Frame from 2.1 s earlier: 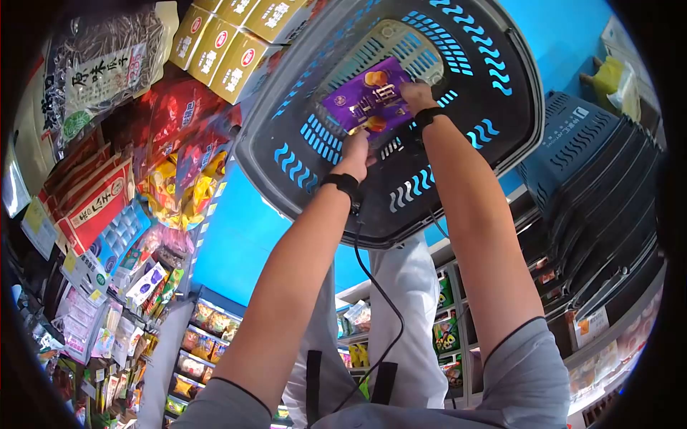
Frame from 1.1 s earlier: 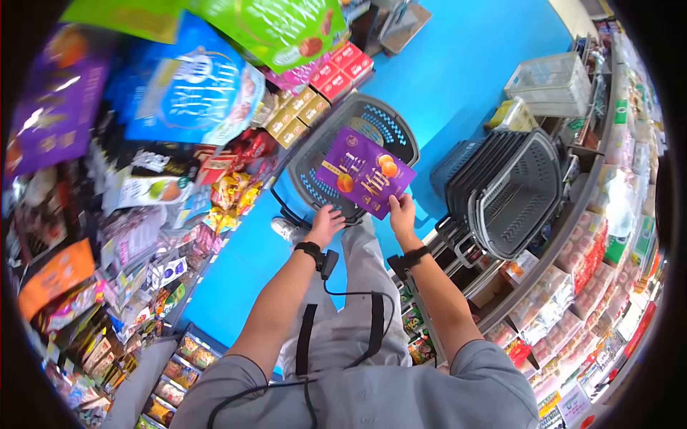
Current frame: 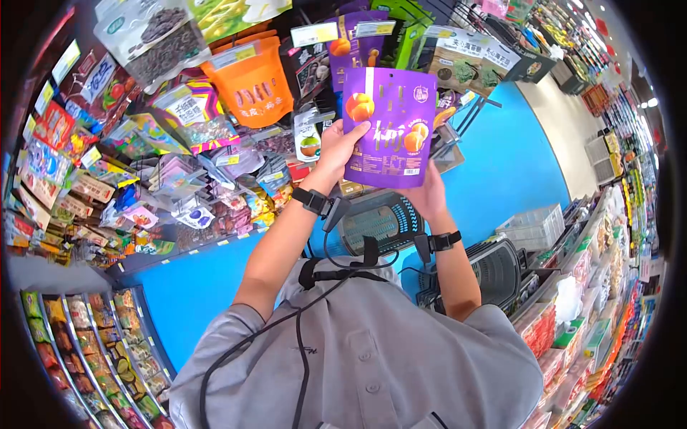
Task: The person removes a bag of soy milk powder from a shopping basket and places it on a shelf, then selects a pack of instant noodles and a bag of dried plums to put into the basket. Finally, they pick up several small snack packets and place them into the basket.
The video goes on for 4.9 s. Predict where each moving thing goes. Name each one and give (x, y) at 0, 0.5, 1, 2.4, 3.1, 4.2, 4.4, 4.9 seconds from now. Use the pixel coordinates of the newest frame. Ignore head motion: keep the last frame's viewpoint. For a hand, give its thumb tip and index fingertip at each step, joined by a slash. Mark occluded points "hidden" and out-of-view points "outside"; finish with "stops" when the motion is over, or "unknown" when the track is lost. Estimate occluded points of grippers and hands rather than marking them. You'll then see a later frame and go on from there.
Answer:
purple bag of dried plums: (388, 127) (368, 135) (380, 137) (366, 71) (370, 70) stops
left hand: (367, 125)/(367, 120) (353, 139)/(351, 130) (392, 160)/(375, 138) (351, 81)/(343, 77) (355, 82)/(348, 76) (344, 81)/(338, 79) (339, 77)/(335, 73) (341, 76)/(337, 71)
right hand: (428, 160)/(401, 158) (391, 172)/(395, 154) (373, 175)/(383, 154) (384, 82)/(391, 71) (388, 81)/(402, 67) (383, 82)/(399, 68) stops

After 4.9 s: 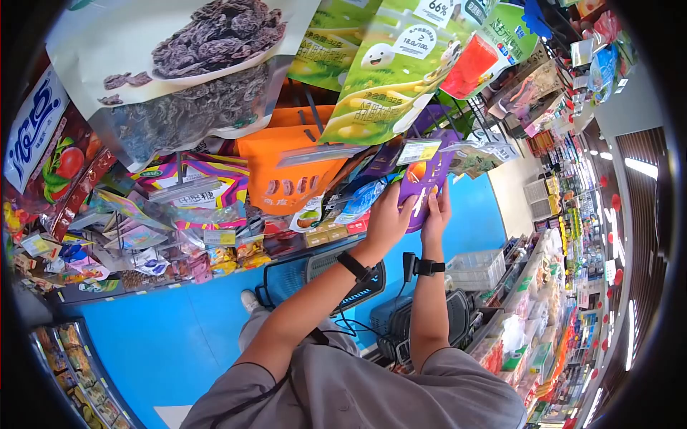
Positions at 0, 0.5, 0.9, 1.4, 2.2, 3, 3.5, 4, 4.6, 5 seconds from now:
purple bag of dried plums: (423, 180) (412, 158) (401, 149) (399, 156) stops
left hand: (415, 196)/(407, 185) (401, 175)/(390, 167) (400, 194)/(389, 166) (330, 287)/(328, 279) (209, 391)/(210, 388) (197, 410)/(199, 408) (192, 384)/(194, 381) (212, 405)/(215, 405) (211, 374)/(213, 371) (202, 373)/(204, 372)
right hand: (431, 194)/(442, 179) (420, 176)/(432, 162) (414, 162)/(421, 153) (399, 227)/(399, 219) (377, 342)/(375, 343) (346, 383)/(345, 383) (355, 378)/(354, 376) (336, 355)/(334, 355) (291, 334)/(289, 335) (318, 361)/(319, 360)

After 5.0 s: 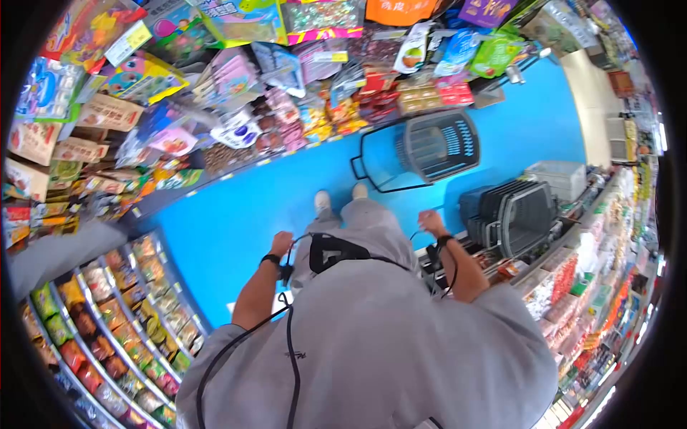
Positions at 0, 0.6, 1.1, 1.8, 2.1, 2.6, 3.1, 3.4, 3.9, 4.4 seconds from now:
small red snack packet: hidden hidden hidden (393, 111) (398, 110) (416, 125) (459, 130) (444, 136) (420, 138) (427, 131)
small red snack packet: hidden hidden hidden (387, 99) (391, 99) (412, 103) (466, 134) (456, 139) (424, 145) (425, 145)
left hand: (290, 233)/(291, 234) (321, 197)/(319, 199) (394, 123)/(389, 114) (389, 114)/(386, 113) (392, 117)/(393, 114) (405, 132)/(409, 126) (449, 142)/(454, 139) (437, 146)/(439, 146) (418, 153)/(416, 153) (434, 146)/(434, 144)
right hand: (417, 216)/(417, 217) (453, 193)/(452, 192) (419, 113)/(418, 110) (404, 95)/(402, 91) (408, 97)/(405, 93) (436, 103)/(435, 100) (480, 134)/(481, 132) (466, 139)/(467, 138) (432, 149)/(433, 150) (430, 149)/(433, 144)

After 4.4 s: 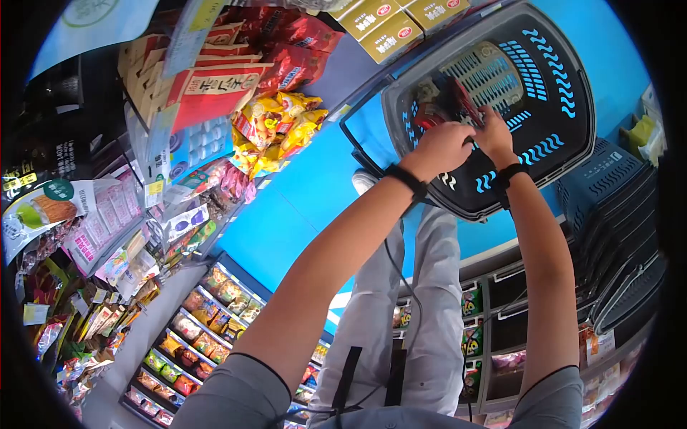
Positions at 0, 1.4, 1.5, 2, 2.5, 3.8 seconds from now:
small red snack packet: hidden (292, 86) (296, 90) (315, 111) (298, 156) (508, 154)
small red snack packet: hidden (285, 59) (288, 63) (298, 87) (304, 67) (544, 94)
left hand: (471, 145)/(471, 134) (288, 105)/(282, 94) (290, 107)/(288, 99) (298, 126)/(299, 119) (281, 180)/(280, 172) (493, 151)/(502, 152)
right hand: (472, 128)/(480, 109) (307, 52)/(301, 47) (310, 53)/(304, 50) (319, 71)/(313, 65) (294, 109)/(284, 95) (561, 113)/(562, 105)

